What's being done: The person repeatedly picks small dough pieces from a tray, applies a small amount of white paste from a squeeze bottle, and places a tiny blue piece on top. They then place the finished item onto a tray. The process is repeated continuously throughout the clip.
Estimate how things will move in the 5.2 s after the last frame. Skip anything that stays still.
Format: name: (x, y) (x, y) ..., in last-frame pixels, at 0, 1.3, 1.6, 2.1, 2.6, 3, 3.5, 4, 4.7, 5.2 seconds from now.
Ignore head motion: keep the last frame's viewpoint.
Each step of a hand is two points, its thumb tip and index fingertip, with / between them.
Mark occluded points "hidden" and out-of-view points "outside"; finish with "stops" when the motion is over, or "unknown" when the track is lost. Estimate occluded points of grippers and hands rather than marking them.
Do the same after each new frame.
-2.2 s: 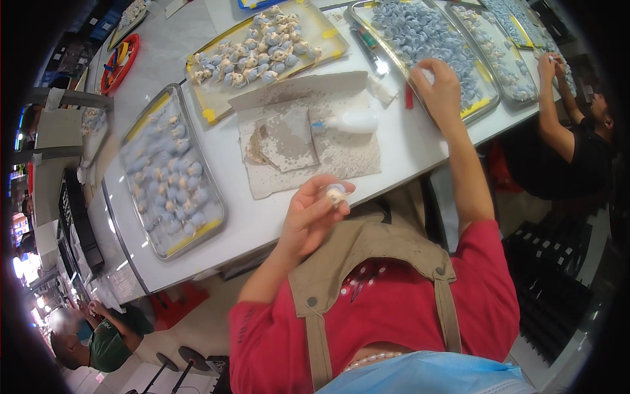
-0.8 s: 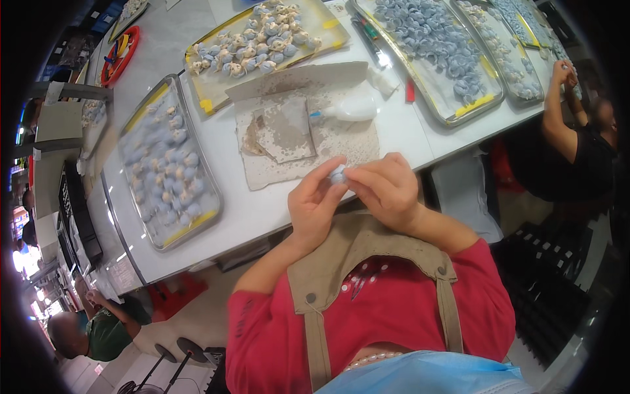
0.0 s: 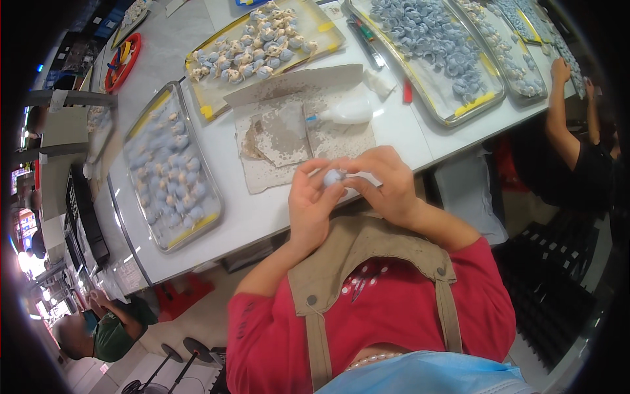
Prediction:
white squeeze bottle with blue tip: (348, 112) (348, 112) (348, 112) (348, 112) (348, 112) (348, 112) (345, 114) (393, 158) (382, 182) (388, 176)
cream and blue dough piece: (333, 179) (336, 189) (335, 191) (336, 190) (192, 171) hidden hidden hidden hidden hidden
tiny blue cap piece: (334, 177) (336, 188) (335, 191) (336, 190) (192, 171) hidden hidden hidden hidden hidden
cream and blue dough piece: hidden hidden hidden hidden hidden hidden (197, 106) (332, 177) (328, 186) (329, 183)
left hand: (339, 185)/(333, 157) (331, 200)/(337, 175) (340, 204)/(336, 177) (343, 199)/(341, 180) (201, 171)/(193, 162) (226, 80)/(230, 67) (197, 112)/(197, 96) (337, 186)/(333, 162) (338, 195)/(329, 169) (334, 191)/(327, 172)
right hand: (351, 180)/(350, 166) (347, 199)/(330, 168) (348, 197)/(329, 168) (349, 190)/(332, 170) (374, 136)/(366, 122) (373, 119)/(373, 102) (358, 124)/(363, 99) (389, 160)/(399, 144) (374, 185)/(393, 168) (380, 180)/(397, 164)

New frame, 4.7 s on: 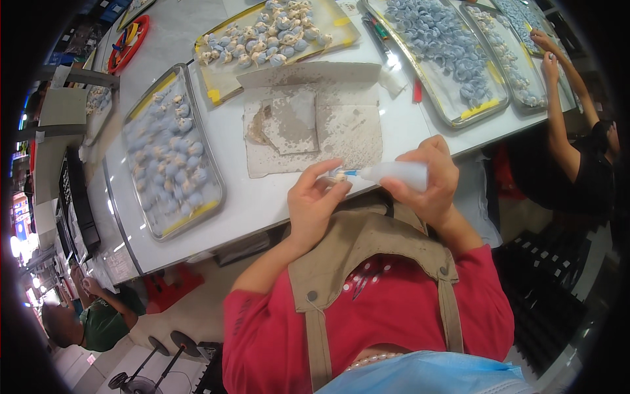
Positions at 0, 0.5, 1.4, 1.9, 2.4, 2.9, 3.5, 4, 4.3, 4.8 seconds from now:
white squeeze bottle with blue tip: (396, 174) (402, 169) (361, 115) stops
cream and blue dough piece: (337, 177) (338, 174) (342, 169) (354, 167) (354, 160) (346, 166) (359, 178) (357, 190) (351, 186) (350, 181)
tiny blue cap piece: hidden hidden hidden hidden (362, 162) (347, 165) (359, 177) (357, 190) (351, 186) (350, 181)
left hand: (346, 187)/(338, 161) (343, 183)/(336, 163) (342, 176)/(340, 156) (357, 175)/(354, 155) (342, 162)/(350, 146) (349, 177)/(345, 151) (355, 185)/(357, 163) (352, 199)/(357, 179) (344, 196)/(349, 176) (344, 192)/(345, 170)
right hand: (385, 178)/(405, 163) (391, 173)/(408, 159) (376, 107)/(381, 101) (421, 55)/(415, 43) (366, 167)/(374, 149) (363, 175)/(365, 163) (370, 181)/(367, 152) (361, 202)/(348, 172) (357, 197)/(340, 167) (362, 183)/(338, 159)

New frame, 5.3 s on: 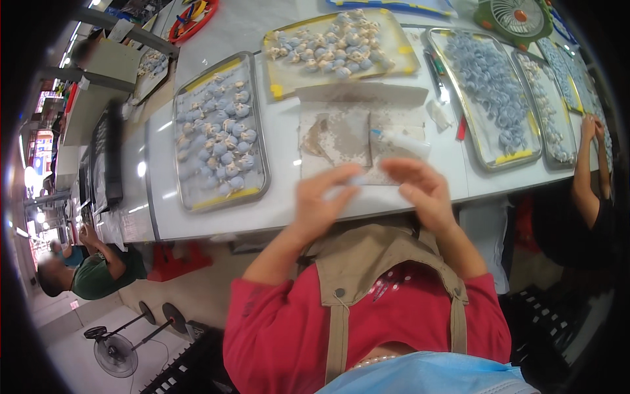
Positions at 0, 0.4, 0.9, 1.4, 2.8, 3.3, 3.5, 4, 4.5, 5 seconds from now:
white squeeze bottle with blue tip: (406, 144) (406, 144) (406, 144) (416, 140) (438, 198) (432, 156) (412, 139) (411, 125) stops
cream and blue dough piece: hidden hidden (287, 45) (377, 181) (378, 192) (377, 192) (384, 189) (393, 185) (397, 182) (392, 185)
tiny blue cap piece: hidden hidden hidden hidden hidden hidden hidden (471, 87) (484, 109) (393, 184)
left hand: (349, 186)/(349, 170) (240, 109)/(235, 100) (292, 58)/(290, 42) (377, 190)/(375, 168) (382, 202)/(374, 181) (379, 200)/(375, 180) (386, 198)/(383, 178) (395, 194)/(391, 174) (399, 193)/(397, 168) (393, 196)/(392, 169)
right hand: (404, 186)/(395, 163) (434, 152)/(435, 140) (430, 140)/(432, 127) (419, 153)/(427, 138) (425, 200)/(443, 190) (429, 158)/(438, 150) (416, 137)/(424, 132) (474, 90)/(474, 82) (480, 118)/(486, 110) (403, 200)/(407, 188)

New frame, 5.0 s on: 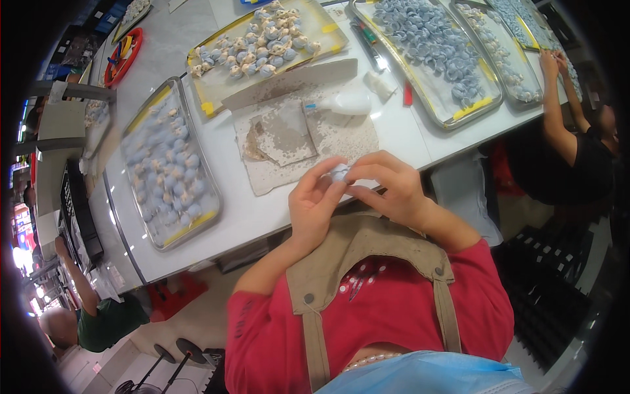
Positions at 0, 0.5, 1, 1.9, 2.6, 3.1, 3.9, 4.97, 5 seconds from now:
white squeeze bottle with blue tip: (345, 102) (345, 102) (345, 102) (345, 102) (345, 102) (345, 102) (345, 103) (381, 180) (380, 180)
cream and blue dough piece: (339, 174) (336, 181) (339, 179) (344, 192) (343, 189) hidden hidden hidden hidden
tiny blue cap piece: (341, 173) (337, 180) (339, 178) (344, 192) (343, 189) hidden hidden hidden hidden
cream and blue dough piece: hidden hidden hidden hidden hidden hidden (278, 150) (326, 182) (326, 183)
left hand: (343, 185)/(336, 157) (341, 190)/(335, 165) (339, 190)/(337, 169) (339, 203)/(341, 181) (336, 199)/(336, 179) (176, 136)/(171, 130) (277, 153)/(276, 133) (333, 194)/(322, 170) (332, 194)/(322, 170)
right hand: (355, 186)/(355, 174) (355, 190)/(353, 181) (354, 187)/(353, 177) (350, 201)/(331, 172) (350, 188)/(331, 168) (381, 127)/(378, 117) (360, 108)/(365, 87) (374, 185)/(391, 163) (373, 185)/(390, 163)

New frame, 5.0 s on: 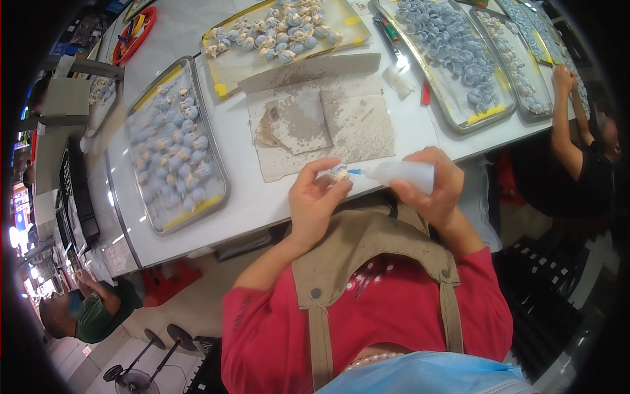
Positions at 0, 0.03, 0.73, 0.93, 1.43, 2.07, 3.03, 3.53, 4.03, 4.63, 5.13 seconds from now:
white squeeze bottle with blue tip: (402, 175) (400, 176) (402, 175) (399, 174) (404, 170) (371, 112) (363, 101) stops
cream and blue dough piece: (340, 174) (340, 175) (339, 175) (338, 174) (340, 173) (338, 184) (356, 167) (346, 165) (348, 168) (355, 174) (358, 188)
tiny blue cap piece: hidden hidden hidden hidden hidden hidden (397, 125) (348, 164) (349, 167) (356, 174) (358, 188)
left hand: (346, 186)/(336, 161) (346, 186)/(336, 161) (348, 185)/(337, 160) (347, 185)/(336, 160) (345, 182)/(334, 161) (334, 193)/(332, 168) (351, 172)/(352, 154) (342, 176)/(343, 153) (353, 179)/(349, 153) (353, 185)/(354, 161) (355, 198)/(361, 176)
right hand: (390, 180)/(409, 160) (390, 181)/(408, 160) (390, 179)/(407, 161) (388, 178)/(405, 161) (396, 172)/(410, 158) (376, 110)/(382, 105) (397, 136)/(403, 115) (361, 181)/(360, 169) (366, 179)/(362, 169) (369, 179)/(368, 153) (363, 200)/(351, 168)

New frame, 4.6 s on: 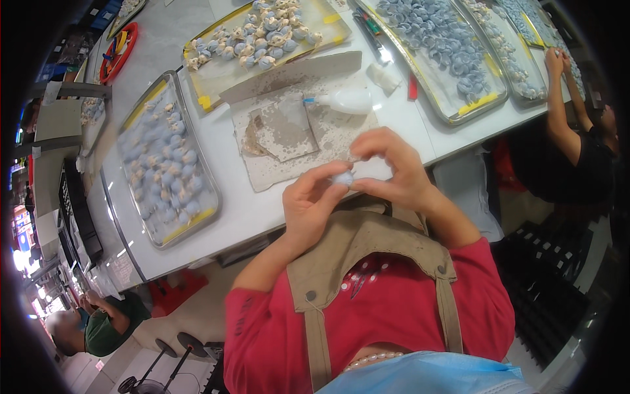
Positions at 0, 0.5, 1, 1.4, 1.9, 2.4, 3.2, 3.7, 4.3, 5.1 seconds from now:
white squeeze bottle with blue tip: (346, 100) (346, 100) (346, 100) (346, 100) (346, 100) (346, 100) (349, 112) (397, 166) (382, 184) (385, 171)
cream and blue dough piece: (342, 178) (345, 192) (339, 187) (341, 190) (174, 157) hidden hidden hidden hidden hidden
tiny blue cap piece: (343, 178) (345, 192) (339, 187) (341, 190) (174, 157) hidden hidden hidden hidden hidden
cream and blue dough piece: hidden hidden hidden hidden hidden hidden (234, 111) (325, 179) stops
left hand: (341, 189)/(340, 164) (343, 202)/(347, 180) (339, 201)/(335, 171) (349, 202)/(345, 180) (184, 154)/(173, 147) (233, 55)/(231, 43) (247, 115)/(238, 98) (334, 189)/(326, 165) stops
right hand: (356, 183)/(352, 156) (351, 204)/(336, 172) (352, 192)/(331, 166) (355, 190)/(336, 168) (383, 127)/(380, 115) (381, 122)/(378, 112) (358, 127)/(366, 107) (395, 168)/(405, 150) (369, 190)/(390, 169) (375, 176)/(393, 157)

